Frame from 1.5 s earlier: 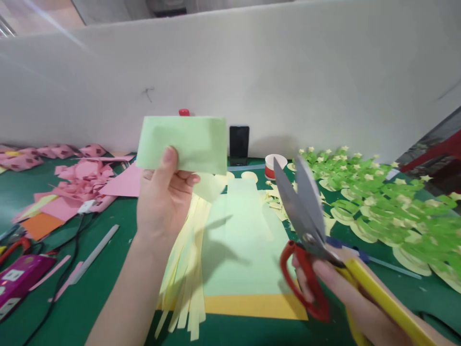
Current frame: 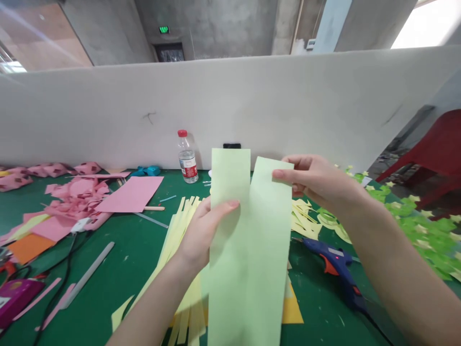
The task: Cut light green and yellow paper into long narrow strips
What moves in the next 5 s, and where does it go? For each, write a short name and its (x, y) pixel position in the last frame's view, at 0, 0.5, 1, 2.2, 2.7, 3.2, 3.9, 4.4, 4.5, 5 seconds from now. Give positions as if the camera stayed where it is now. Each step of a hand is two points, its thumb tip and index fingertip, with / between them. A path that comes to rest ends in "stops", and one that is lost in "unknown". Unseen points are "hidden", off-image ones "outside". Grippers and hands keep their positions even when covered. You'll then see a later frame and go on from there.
light green paper piece: (249, 245) (271, 239) (262, 233) (250, 202) (258, 203) (249, 222) (251, 195) (254, 207) (254, 205) (265, 192)
left hand: (242, 196)/(243, 195) (268, 209)/(267, 219) (244, 192)/(226, 227) (236, 190)/(223, 217) (255, 205)/(254, 205) (236, 191)/(236, 199) (242, 200)/(225, 161) (230, 207)/(238, 190) (234, 213)/(245, 197) (230, 209)/(246, 194)
right hand: (266, 174)/(282, 182) (277, 163)/(283, 172) (277, 171)/(284, 182) (264, 174)/(272, 194) (269, 170)/(267, 181) (252, 214)/(254, 218) (258, 201)/(249, 188) (258, 196)/(251, 188) (254, 201)/(248, 184) (268, 192)/(260, 179)

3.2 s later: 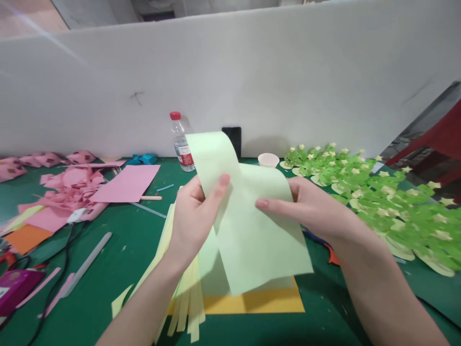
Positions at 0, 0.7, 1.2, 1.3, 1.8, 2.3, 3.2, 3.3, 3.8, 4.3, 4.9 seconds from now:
light green paper piece: (249, 216) (251, 186) (255, 200) (255, 198) (269, 181) (312, 168) (256, 184) (251, 195) (243, 236) (258, 244) (263, 258)
left hand: (233, 180)/(233, 189) (240, 192)/(215, 140) (224, 200)/(234, 179) (229, 207)/(243, 188) (224, 204)/(244, 183) (203, 202)/(214, 205) (188, 156)/(195, 148) (201, 163)/(207, 154) (233, 194)/(232, 189) (229, 192)/(232, 190) (255, 219)/(268, 220)
right hand: (251, 207)/(254, 211) (259, 193)/(248, 176) (259, 187)/(251, 176) (255, 194)/(247, 172) (273, 181)/(262, 165) (316, 178)/(327, 124) (290, 199)/(291, 216) (282, 205)/(285, 223) (281, 158)/(240, 168) (252, 194)/(259, 193) (267, 216)/(261, 223)

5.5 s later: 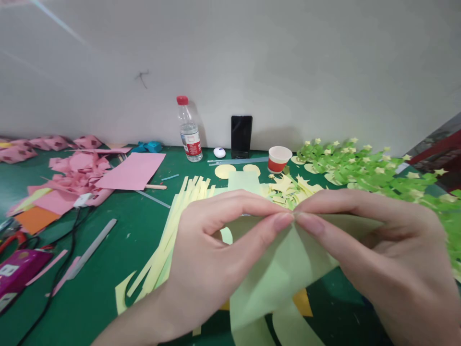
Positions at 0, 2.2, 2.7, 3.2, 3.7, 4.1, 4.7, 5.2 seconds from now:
light green paper piece: (285, 264) (297, 209) (271, 175) (230, 156) (253, 181) (260, 182) (272, 216) (270, 207)
light green paper strip: hidden hidden (313, 195) (312, 186) (312, 177) (316, 173) (323, 161) (333, 149)
left hand: (295, 220)/(303, 229) (295, 203)/(278, 222) (259, 189)/(264, 199) (246, 172)/(250, 182) (288, 194)/(292, 198) (284, 194)/(290, 193) (302, 217)/(288, 187) (299, 218)/(290, 191)
right hand: (292, 212)/(291, 236) (342, 141)/(323, 161) (313, 163)/(311, 194) unknown

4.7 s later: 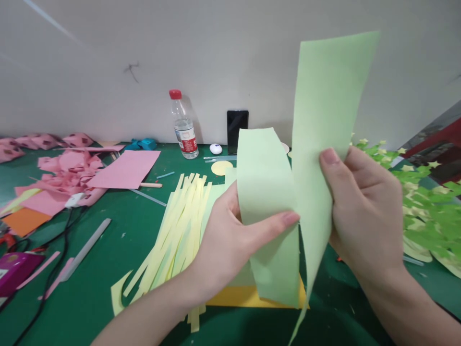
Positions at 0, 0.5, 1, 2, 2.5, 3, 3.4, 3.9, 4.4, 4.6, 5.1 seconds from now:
light green paper piece: (268, 211) (266, 203) (259, 180) (244, 201) (230, 209) (246, 228) (252, 243) (274, 263) (271, 251) (280, 260) (283, 273)
light green paper strip: (321, 154) (330, 141) (335, 133) (306, 257) (287, 205) (279, 199) (271, 193) (256, 181) stops
left hand: (299, 212)/(284, 182) (296, 213)/(287, 185) (293, 213)/(272, 182) (255, 184)/(258, 162) (235, 183)/(229, 169) (253, 165)/(270, 169) (276, 203)/(291, 215) (296, 198)/(317, 206) (292, 221)/(298, 230) (300, 228)/(303, 221) (304, 243)/(318, 269)
right hand: (323, 153)/(316, 182) (331, 158)/(337, 196) (338, 158)/(340, 199) (260, 185)/(260, 188) (273, 175)/(266, 172) (275, 201)/(278, 218) (294, 178)/(286, 162) (293, 195)/(294, 194) (301, 219)/(308, 226) (305, 218)/(320, 240) (304, 229)/(320, 250)

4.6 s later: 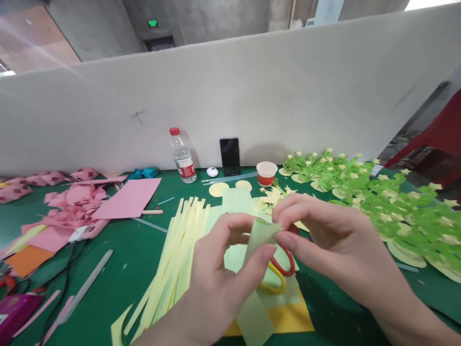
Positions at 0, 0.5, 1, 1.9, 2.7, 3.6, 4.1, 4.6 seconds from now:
light green paper piece: (256, 269) (257, 279) (261, 284) (261, 286) (260, 285) (247, 253) (247, 257) (267, 239)
left hand: (272, 242)/(271, 237) (275, 255)/(280, 273) (265, 246)/(267, 257) (269, 249)/(261, 258) (268, 240)/(270, 248) (262, 221)/(263, 234) (266, 229)/(259, 246) (263, 229)/(263, 242)
right hand: (272, 234)/(282, 250) (271, 242)/(280, 257) (274, 242)/(281, 262) (272, 240)/(279, 262) (273, 242)/(280, 260) (285, 207)/(296, 221) (295, 209)/(312, 227) (331, 195)/(343, 213)

